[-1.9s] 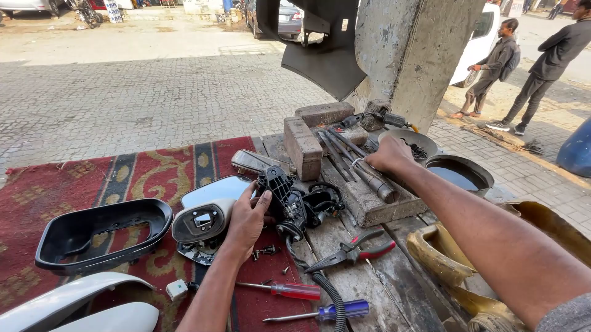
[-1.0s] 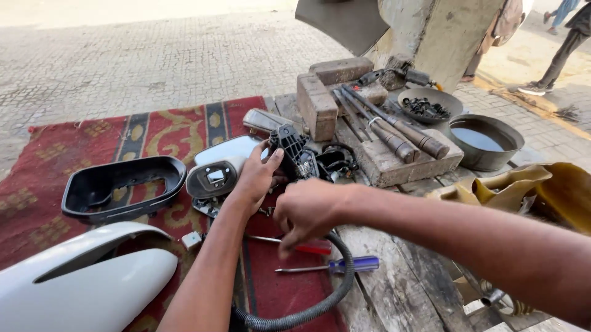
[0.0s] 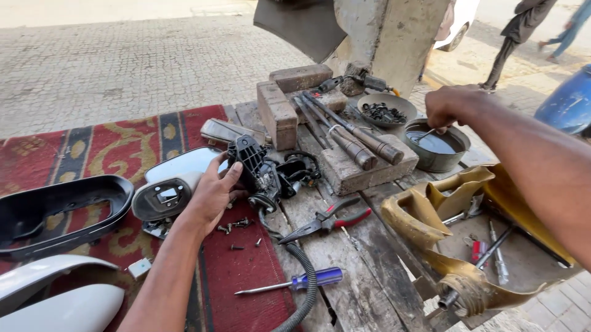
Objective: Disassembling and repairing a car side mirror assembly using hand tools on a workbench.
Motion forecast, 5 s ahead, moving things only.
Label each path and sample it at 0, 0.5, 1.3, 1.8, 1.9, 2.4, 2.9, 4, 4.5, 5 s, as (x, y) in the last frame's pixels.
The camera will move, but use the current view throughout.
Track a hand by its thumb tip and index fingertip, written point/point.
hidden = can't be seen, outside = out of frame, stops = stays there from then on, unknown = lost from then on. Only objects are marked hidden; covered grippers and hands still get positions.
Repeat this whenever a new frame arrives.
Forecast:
red-handled screwdriver: (438, 127) (355, 96) (290, 153) (282, 153) stops
right hand: (438, 129)/(439, 125) (352, 99)/(352, 97) (287, 151)/(280, 157) (280, 151)/(282, 155) stops

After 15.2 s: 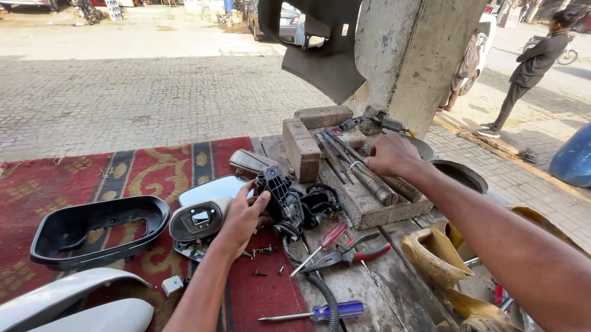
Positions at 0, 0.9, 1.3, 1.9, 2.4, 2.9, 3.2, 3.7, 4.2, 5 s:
long metal rod tool with wooden handle: (358, 157) (380, 156) (376, 138) (356, 144) (348, 136) (342, 133) (340, 135) stops
right hand: (373, 161)/(371, 163) (377, 167)/(385, 169) (380, 144)/(392, 144) (369, 140)/(373, 140) (356, 135)/(364, 134) (357, 124)/(361, 126) (353, 126)/(359, 127) stops

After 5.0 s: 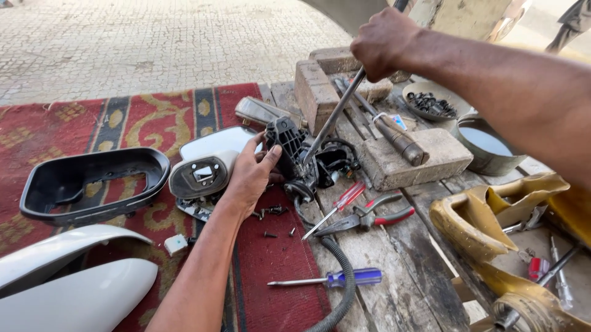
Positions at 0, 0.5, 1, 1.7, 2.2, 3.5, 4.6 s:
right hand: (378, 63)/(387, 67) (376, 67)/(381, 72) (374, 75)/(373, 68) (375, 70)/(379, 71) (376, 76)/(379, 73) (373, 77)/(379, 73) (381, 62)/(387, 66)

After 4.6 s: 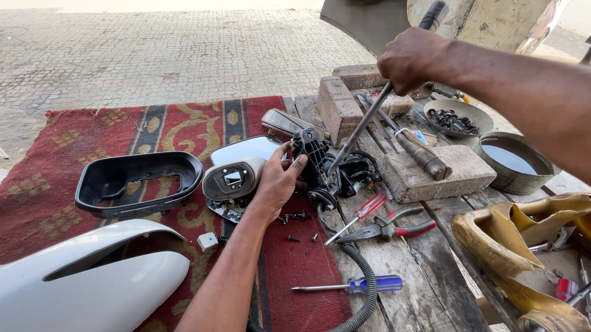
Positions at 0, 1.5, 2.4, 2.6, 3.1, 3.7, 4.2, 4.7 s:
long metal rod tool with wooden handle: (387, 89) (383, 94) (380, 99) (381, 100) (383, 96) (385, 96) (401, 86) (387, 93)
right hand: (404, 80)/(409, 83) (395, 91)/(402, 89) (398, 93)/(400, 93) (399, 94)/(400, 93) (398, 93)/(402, 92) (399, 92)/(406, 92) (417, 82)/(426, 80) (402, 87)/(411, 87)

